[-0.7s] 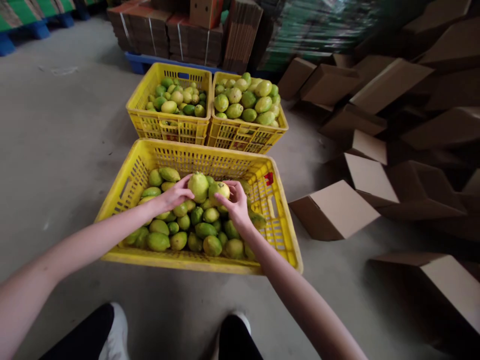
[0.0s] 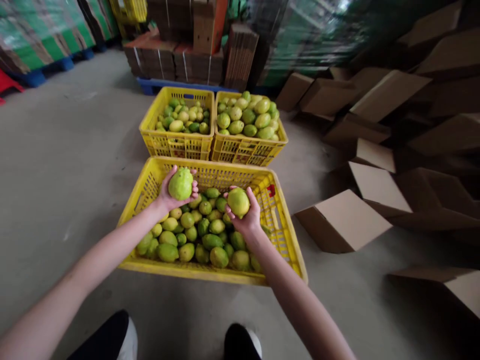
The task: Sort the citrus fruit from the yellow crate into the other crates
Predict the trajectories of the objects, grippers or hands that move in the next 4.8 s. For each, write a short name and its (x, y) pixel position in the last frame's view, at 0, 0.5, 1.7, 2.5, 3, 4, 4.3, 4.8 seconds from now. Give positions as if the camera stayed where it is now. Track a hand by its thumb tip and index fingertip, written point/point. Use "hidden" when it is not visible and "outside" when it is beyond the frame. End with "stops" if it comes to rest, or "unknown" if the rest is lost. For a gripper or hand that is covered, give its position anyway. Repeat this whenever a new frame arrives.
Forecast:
yellow-green citrus fruit: (181, 184) (190, 186) (193, 182) (196, 195) (190, 183) (186, 176) (191, 176) (196, 194)
small yellowish citrus fruit: (239, 201) (217, 188) (216, 183) (223, 200) (216, 186) (214, 188) (219, 187) hidden
left hand: (178, 160)/(194, 170) (186, 168)/(195, 165) (183, 173)/(191, 167) (196, 178)/(202, 174) (183, 177)/(188, 172) (180, 175)/(190, 169) (182, 171)/(191, 170) (189, 185)/(196, 188)
right hand: (244, 184)/(231, 188) (228, 173)/(220, 170) (227, 173)/(219, 174) (228, 176)/(225, 188) (223, 177)/(216, 179) stops

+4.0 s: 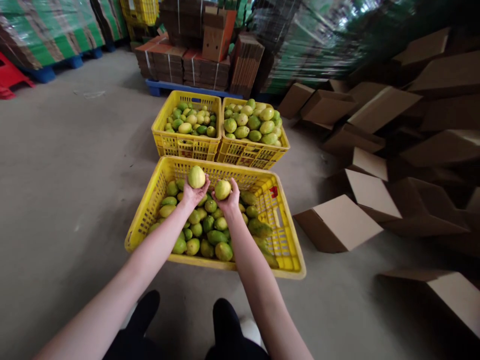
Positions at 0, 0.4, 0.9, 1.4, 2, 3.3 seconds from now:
yellow-green citrus fruit: (197, 177) (202, 177) (204, 194) (211, 201) (220, 211) (230, 112)
left hand: (191, 176)/(200, 171) (193, 172)/(202, 171) (198, 186)/(205, 189) unknown

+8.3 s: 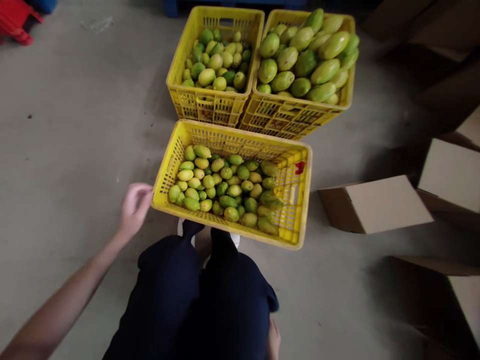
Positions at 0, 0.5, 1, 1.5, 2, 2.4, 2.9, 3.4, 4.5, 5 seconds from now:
green citrus fruit: hidden hidden (294, 236) (279, 233) (276, 251) (289, 238) (312, 290) outside (180, 350) (229, 252)
large bumpy green citrus fruit: hidden hidden hidden hidden hidden hidden (220, 106) (165, 247) (142, 274) (186, 213)
left hand: (153, 196)/(153, 190) (207, 207)/(216, 198) (224, 172)/(224, 170) (219, 196)/(226, 189) (228, 197)/(229, 189) (225, 199)/(231, 191) (187, 57)/(230, 85) (139, 207)/(186, 222) (135, 245)/(153, 259) (183, 166)/(213, 182)

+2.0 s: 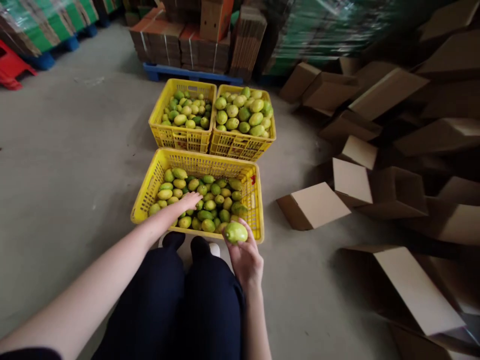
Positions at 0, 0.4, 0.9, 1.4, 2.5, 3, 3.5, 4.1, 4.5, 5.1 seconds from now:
green citrus fruit: (235, 233) (245, 224) (248, 236) (189, 307) (163, 298) (194, 209) (212, 204) (207, 215) (207, 211) (211, 211)
large bumpy green citrus fruit: hidden hidden (185, 134) (153, 214) (130, 256) (167, 196) (187, 197) (181, 210) (182, 198) (179, 197)
left hand: (204, 210)/(204, 203) (201, 213)/(206, 206) (167, 113)/(190, 125) (141, 181)/(168, 188) (127, 228)/(142, 235) (165, 163)/(183, 172) (181, 171)/(191, 183) (172, 189)/(190, 198) (175, 173)/(191, 180) (177, 175)/(187, 183)
right hand: (240, 240)/(241, 221) (252, 220)/(244, 220) (269, 232)/(242, 222) (162, 330)/(203, 277) (139, 319)/(168, 274) (171, 216)/(192, 196) (220, 190)/(211, 195) (199, 227)/(205, 202) (202, 203)/(211, 205) (213, 190)/(211, 195)

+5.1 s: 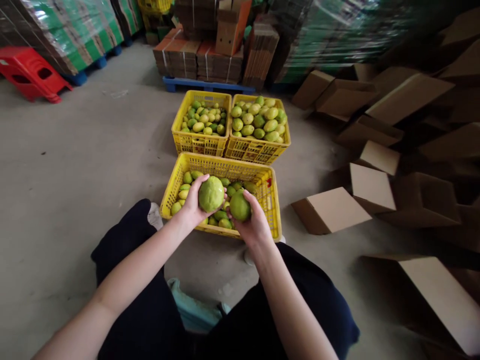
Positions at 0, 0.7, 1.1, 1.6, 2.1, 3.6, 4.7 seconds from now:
green citrus fruit: (240, 206) (234, 207) (234, 208) (248, 219) (240, 213) (256, 207) (213, 178)
large bumpy green citrus fruit: (211, 194) (203, 194) (202, 196) (219, 213) (215, 207) (234, 206) (182, 199)
left hand: (209, 175)/(217, 182) (197, 181)/(207, 183) (199, 180)/(201, 183) (223, 190)/(225, 196) (208, 179)/(217, 190) (241, 196)/(243, 198) (180, 187)/(190, 186)
right hand: (242, 188)/(239, 193) (237, 190)/(234, 196) (234, 193)/(233, 196) (256, 197)/(243, 199) (246, 193)/(234, 202) (268, 189)/(258, 199) (206, 148)/(211, 158)

